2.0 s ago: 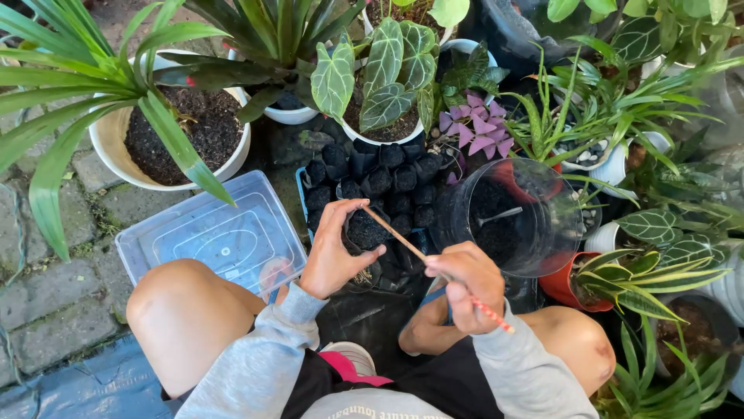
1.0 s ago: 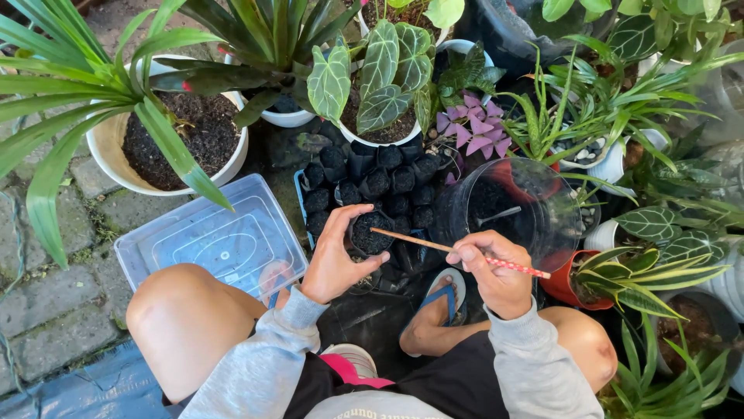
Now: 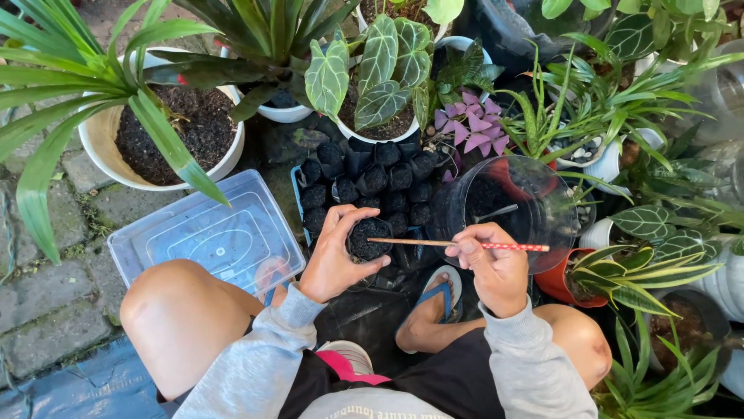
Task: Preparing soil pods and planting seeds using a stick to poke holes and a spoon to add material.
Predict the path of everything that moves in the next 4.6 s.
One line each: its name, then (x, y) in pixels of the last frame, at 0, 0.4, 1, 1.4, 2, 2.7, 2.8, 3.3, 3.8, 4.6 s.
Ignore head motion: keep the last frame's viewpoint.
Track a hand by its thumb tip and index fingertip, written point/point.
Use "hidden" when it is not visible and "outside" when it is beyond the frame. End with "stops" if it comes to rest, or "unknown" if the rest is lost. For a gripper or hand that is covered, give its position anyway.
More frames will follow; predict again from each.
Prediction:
wooden chopstick with red patterned end: (458, 244) (455, 254) (449, 257) (453, 257) (449, 258) (445, 261) (443, 263) (447, 261) stops
right hand: (464, 237)/(459, 239) (453, 251)/(451, 248) (444, 257)/(442, 255) (451, 256)/(449, 254) (446, 259)/(446, 256) (441, 263)/(439, 262) stops

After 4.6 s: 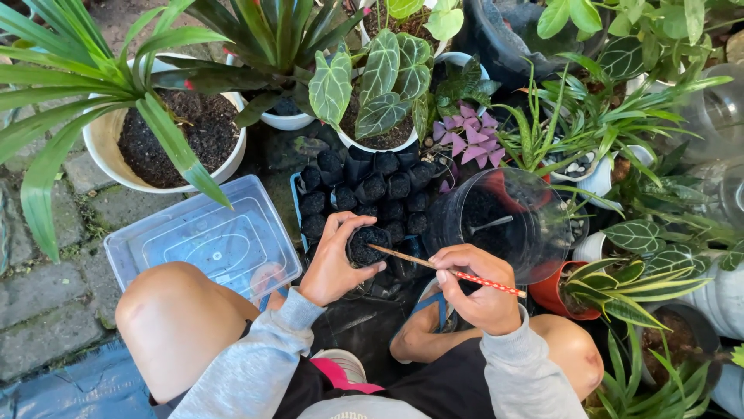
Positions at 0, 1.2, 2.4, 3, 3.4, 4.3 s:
wooden chopstick with red patterned end: (446, 270) (476, 254) (416, 222) (408, 225) (410, 220) (404, 227)
small black soil pod: (369, 246) (371, 236) (390, 224) (383, 227) stops
left hand: (382, 267)/(374, 220) (377, 260)/(365, 209) (408, 253)/(409, 199) (400, 252)/(391, 203) (401, 253)/(399, 197) (398, 260)/(402, 200)
right hand: (437, 269)/(435, 267) (477, 255)/(475, 250) (397, 270)/(414, 249) (394, 273)/(405, 250) (396, 273)/(405, 245) (387, 280)/(399, 251)

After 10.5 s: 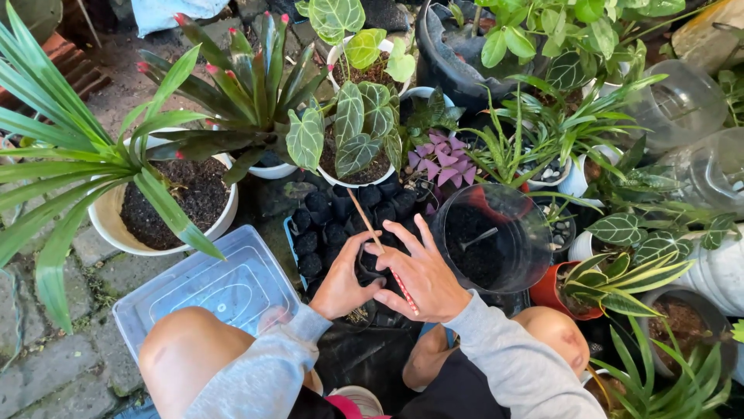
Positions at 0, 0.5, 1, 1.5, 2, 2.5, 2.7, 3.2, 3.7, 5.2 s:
wooden chopstick with red patterned end: (382, 251) (386, 249) (388, 253) (389, 248) (381, 252) (386, 253) (386, 255) (412, 237) (404, 246) (405, 244)
small black soil pod: (371, 263) (368, 260) (365, 256) (369, 260) (370, 263) (367, 257) (365, 256) (375, 262) (388, 270) (390, 269)
left hand: (384, 285)/(379, 232) (386, 281)/(376, 233) (381, 274)/(366, 230) (387, 282)/(375, 235) (387, 285)/(378, 235) (384, 277)/(371, 232) (382, 277)/(369, 232) (393, 283)/(375, 236) (405, 294)/(391, 247) (396, 294)/(389, 246)
right hand: (373, 296)/(380, 270) (376, 293)/(382, 267) (380, 292)/(387, 273) (378, 285)/(385, 268) (371, 290)/(378, 270) (375, 291)/(382, 273) (377, 290)/(382, 275) (398, 247)/(401, 236) (390, 253)/(397, 244) (392, 252)/(397, 246)

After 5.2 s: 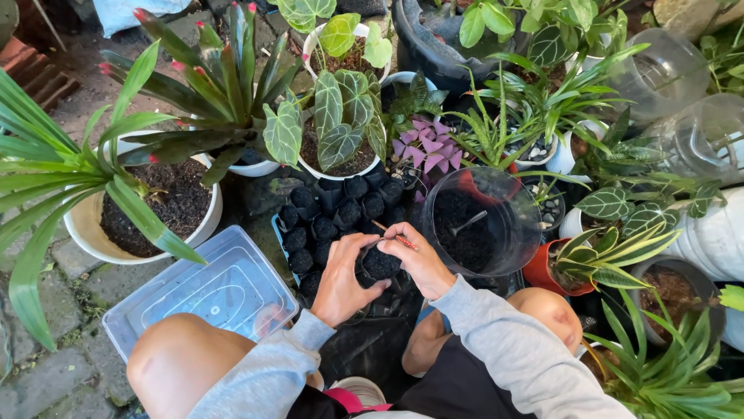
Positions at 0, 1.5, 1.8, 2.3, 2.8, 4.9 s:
wooden chopstick with red patterned end: (394, 235) (422, 208) (429, 206) (418, 206) (426, 212) (427, 211)
small black soil pod: (379, 262) (233, 263) (237, 247) (231, 242) (240, 243) (240, 243)
left hand: (388, 287)/(377, 238) (255, 267)/(218, 264) (253, 253)/(222, 243) (238, 250)/(218, 251) (330, 225)/(328, 239) outside
right hand: (381, 245)/(386, 238) (411, 218)/(411, 214) (421, 214)/(419, 213) (412, 207)/(409, 217) (420, 206)/(407, 222) (432, 212)/(415, 217)

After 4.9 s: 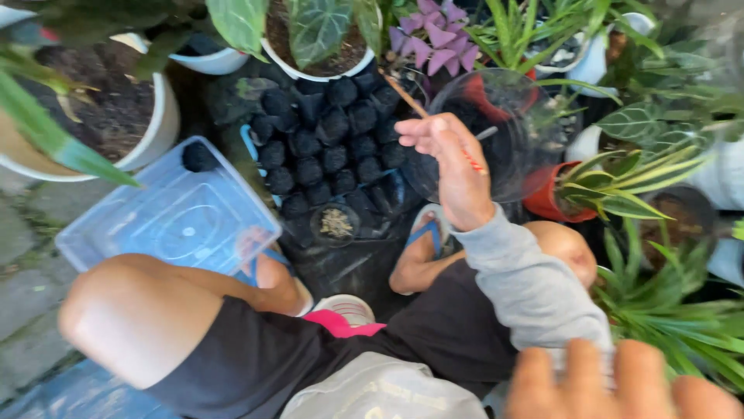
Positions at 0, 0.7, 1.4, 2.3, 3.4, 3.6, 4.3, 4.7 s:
wooden chopstick with red patterned end: (430, 120) (451, 95) (471, 90) (479, 82) (390, 124) (392, 121) (395, 118) (391, 115)
small black soil pod: (277, 104) (277, 104) (277, 104) (287, 98) (369, 154) (371, 157) (364, 158) (364, 155)
left hand: outside (381, 170)/(418, 156) (266, 136)/(252, 128) (311, 109)/(278, 71) (384, 184)/(374, 126) (384, 188)/(378, 123) (387, 179)/(372, 127) (374, 178)/(358, 132)
right hand: (436, 122)/(413, 128) (441, 101)/(431, 79) (465, 87)/(446, 72) (471, 85)/(448, 78) (369, 143)/(381, 122) (368, 144)/(380, 124) (371, 145)/(377, 119) (365, 168)/(375, 124)

